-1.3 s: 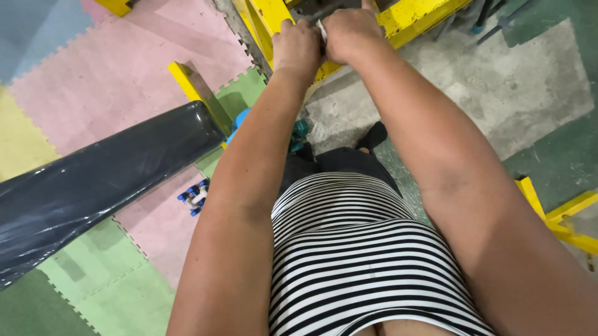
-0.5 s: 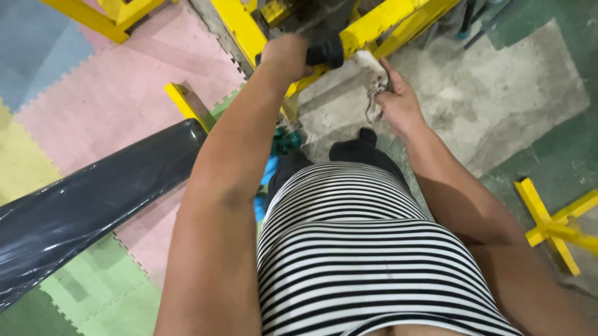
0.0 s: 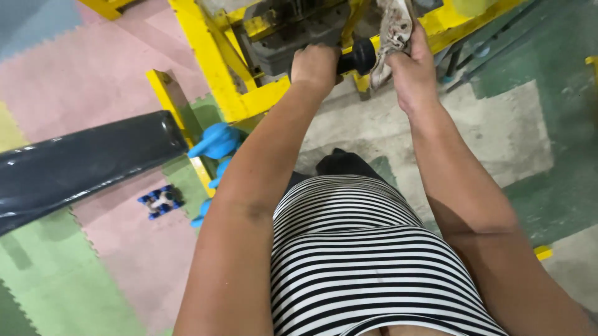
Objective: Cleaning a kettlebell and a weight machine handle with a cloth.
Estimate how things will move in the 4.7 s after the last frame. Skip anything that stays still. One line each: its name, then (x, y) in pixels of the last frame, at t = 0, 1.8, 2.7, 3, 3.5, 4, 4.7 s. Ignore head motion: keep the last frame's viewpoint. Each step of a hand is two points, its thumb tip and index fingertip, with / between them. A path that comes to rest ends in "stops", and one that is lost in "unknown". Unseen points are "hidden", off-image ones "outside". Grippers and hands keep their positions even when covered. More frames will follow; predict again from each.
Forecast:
dirty white cloth: (392, 35) (363, 56) (406, 90) (408, 59) (364, 56) (350, 35) (373, 47)
left hand: (338, 79)/(334, 64) (336, 66)/(334, 50) (344, 76)/(332, 56) (342, 71)/(336, 42) (334, 68)/(334, 63) (350, 69)/(338, 64) (345, 74)/(337, 63)
right hand: (388, 59)/(399, 15) (339, 37)/(349, 41) (414, 95)/(407, 75) (414, 68)/(411, 46) (349, 38)/(346, 35) (363, 55)/(349, 40) (382, 71)/(375, 45)

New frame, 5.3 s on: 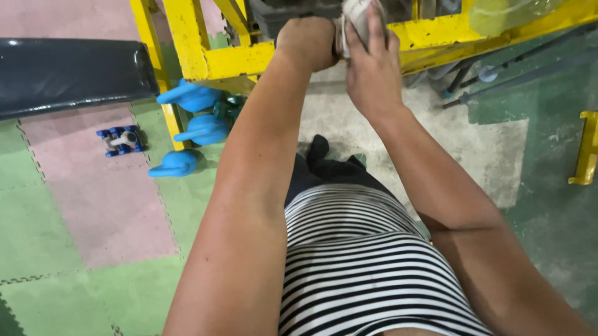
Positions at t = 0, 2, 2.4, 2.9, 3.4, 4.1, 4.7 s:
dirty white cloth: (357, 17) hidden hidden hidden (336, 75) (325, 41) (321, 33)
small black dumbbell: (335, 41) (301, 62) (305, 67) (307, 63) (310, 43) (317, 35) (312, 34)
left hand: (331, 56)/(324, 44) (295, 86)/(294, 64) (296, 81)/(293, 66) (294, 81)/(293, 61) (293, 76)/(293, 47) (292, 75)/(288, 20) (291, 71)/(283, 22)
right hand: (356, 64)/(346, 26) (314, 87)/(302, 55) (313, 86)/(305, 68) (336, 81)/(327, 58) (339, 90)/(342, 64) (319, 80)/(323, 45) (305, 66)/(307, 42)

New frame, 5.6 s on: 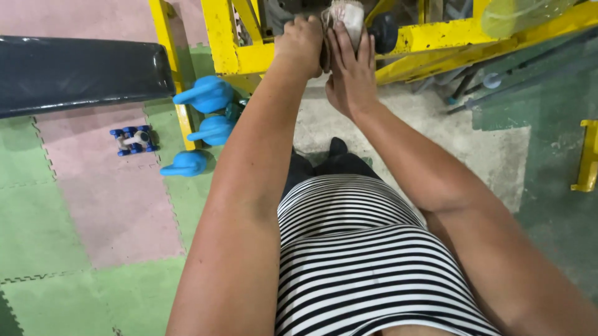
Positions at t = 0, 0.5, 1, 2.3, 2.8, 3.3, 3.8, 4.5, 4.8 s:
dirty white cloth: (345, 19) (341, 13) (389, 62) (380, 17) (382, 11) (382, 21) (369, 17) (368, 23) (370, 22)
small black dumbbell: (344, 39) (339, 35) (340, 37) (329, 42) (325, 39) (326, 38) (326, 38) (330, 38) (327, 34)
right hand: (334, 70)/(329, 27) (340, 57)/(334, 21) (383, 72)/(384, 67) (325, 53)/(330, 35) (328, 59)/(337, 40) (327, 62)/(330, 30) (338, 56)/(326, 25) (363, 49)/(369, 28) (342, 55)/(329, 23)

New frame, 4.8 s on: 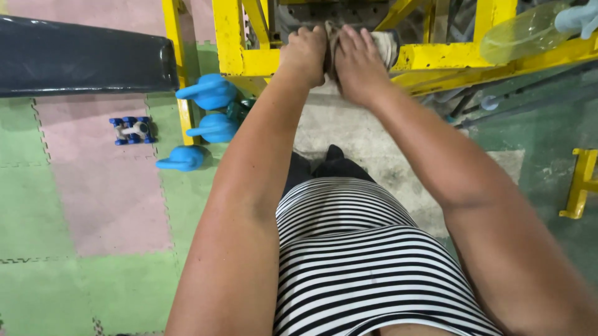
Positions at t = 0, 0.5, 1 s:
dirty white cloth: (377, 45) (362, 38) (377, 49)

